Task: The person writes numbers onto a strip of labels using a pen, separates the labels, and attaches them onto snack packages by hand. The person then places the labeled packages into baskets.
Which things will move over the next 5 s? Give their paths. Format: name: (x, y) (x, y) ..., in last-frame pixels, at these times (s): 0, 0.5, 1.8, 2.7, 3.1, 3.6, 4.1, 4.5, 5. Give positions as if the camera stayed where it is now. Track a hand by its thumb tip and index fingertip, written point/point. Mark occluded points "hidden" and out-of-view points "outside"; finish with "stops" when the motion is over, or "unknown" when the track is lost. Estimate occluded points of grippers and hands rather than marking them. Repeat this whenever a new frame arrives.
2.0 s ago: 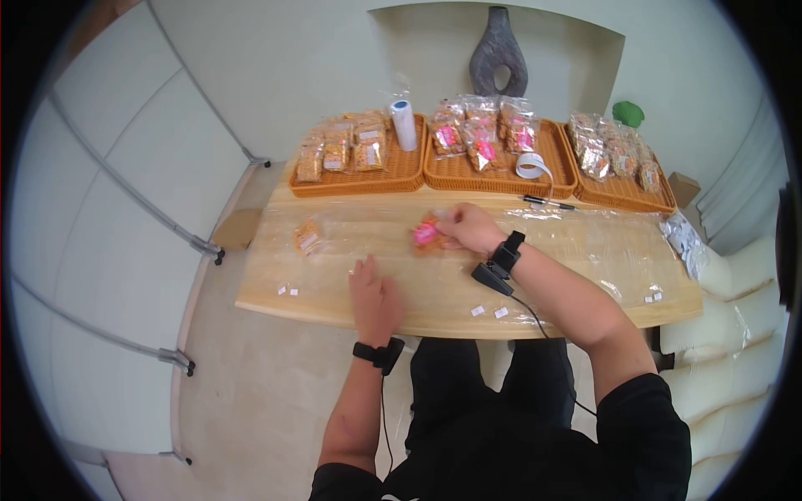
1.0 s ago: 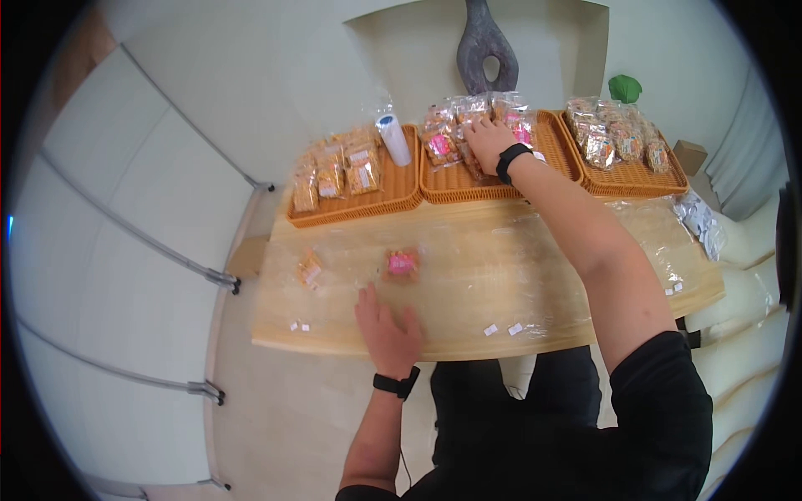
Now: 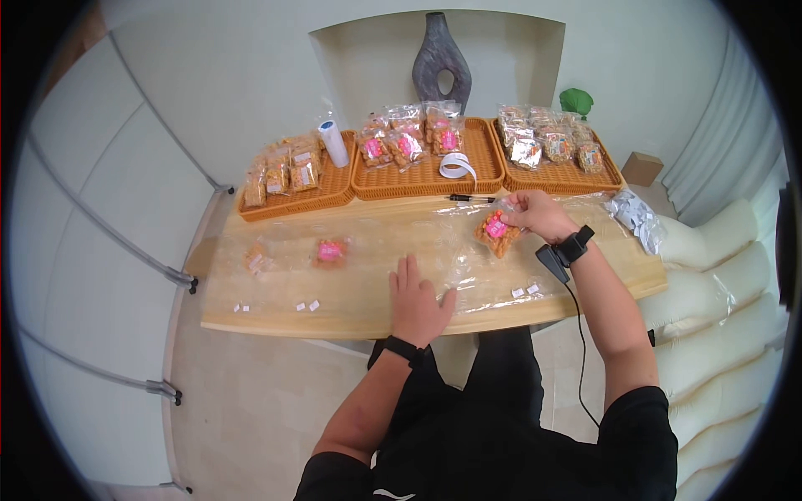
snack packet with pink label: (496, 229) (489, 243) (452, 235) stops
round nut snack packet: (559, 148) (559, 148) (532, 144) (582, 235) (562, 232) (535, 232) stops
round nut snack packet: (590, 158) (590, 158) (590, 158) (590, 158) (590, 158) (590, 158) (584, 152) (578, 146) (638, 219)
left hand: (450, 293)/(426, 287) (434, 285)/(427, 287) (441, 294)/(429, 289) (529, 280)/(498, 268) (523, 275)/(501, 272) (527, 279)/(503, 272) (538, 307)/(522, 295) (565, 284)/(549, 274) (606, 271)/(591, 261)
right hand: (500, 218)/(503, 210) (493, 228)/(495, 222) (538, 149)/(549, 137) (584, 225)/(594, 225) (575, 228)/(579, 230) (577, 198)/(578, 201) (564, 156)/(561, 129) (579, 154)/(584, 139) (642, 218)/(647, 219)

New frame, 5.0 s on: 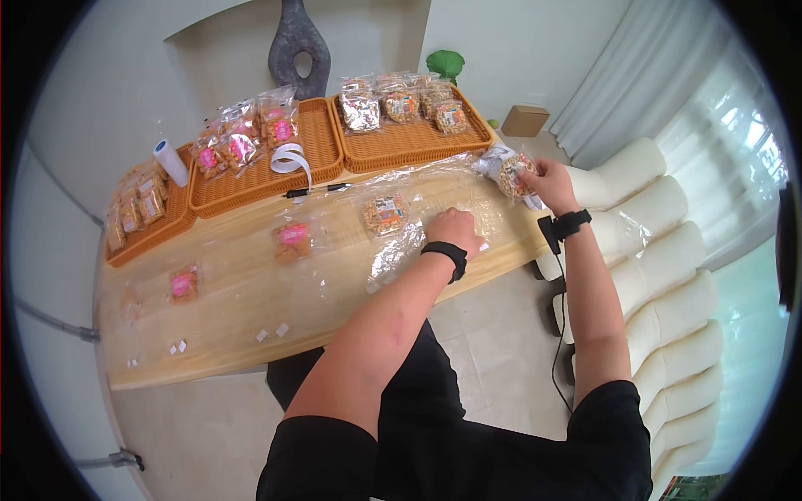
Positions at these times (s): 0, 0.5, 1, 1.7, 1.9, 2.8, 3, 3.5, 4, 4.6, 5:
round nut snack packet: (515, 175) (507, 195) (496, 177) (465, 199) stops
left hand: (481, 240)/(461, 232) (464, 235)/(459, 233) (468, 241)/(456, 237) (466, 269)/(467, 263) (462, 282)/(465, 273) (476, 288)/(470, 274) (472, 291)/(468, 273) (469, 293)/(467, 272) unknown
right hand: (518, 174)/(526, 173) (510, 190)/(523, 183) (497, 174)/(506, 170) (499, 221)/(499, 216) (501, 235)/(501, 229) (486, 249)/(486, 244) stops

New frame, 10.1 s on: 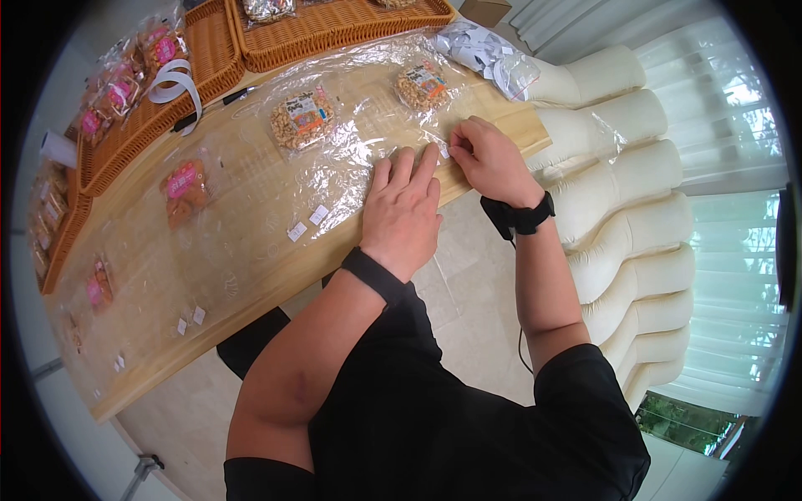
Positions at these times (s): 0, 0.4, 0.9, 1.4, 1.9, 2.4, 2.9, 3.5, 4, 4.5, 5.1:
small white label: (445, 153) (446, 153) (448, 153) (460, 150) (540, 107) (527, 91) hidden hidden hidden hidden hidden
right hand: (457, 150)/(460, 146) (457, 151)/(461, 147) (460, 152)/(464, 148) (469, 150)/(473, 151) (541, 105)/(542, 112) (526, 84)/(525, 92) (514, 86)/(518, 91) (517, 87)/(517, 89) (540, 102)/(538, 95) (446, 138)/(443, 129) (325, 218)/(324, 207)

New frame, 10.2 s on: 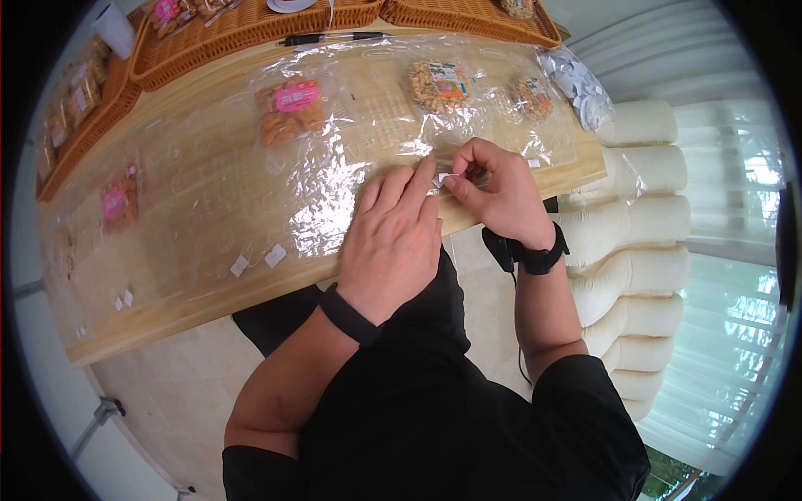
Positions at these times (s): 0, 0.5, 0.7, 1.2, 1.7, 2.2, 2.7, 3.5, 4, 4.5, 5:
right hand: (450, 180)/(463, 176) (445, 185)/(444, 175) stops

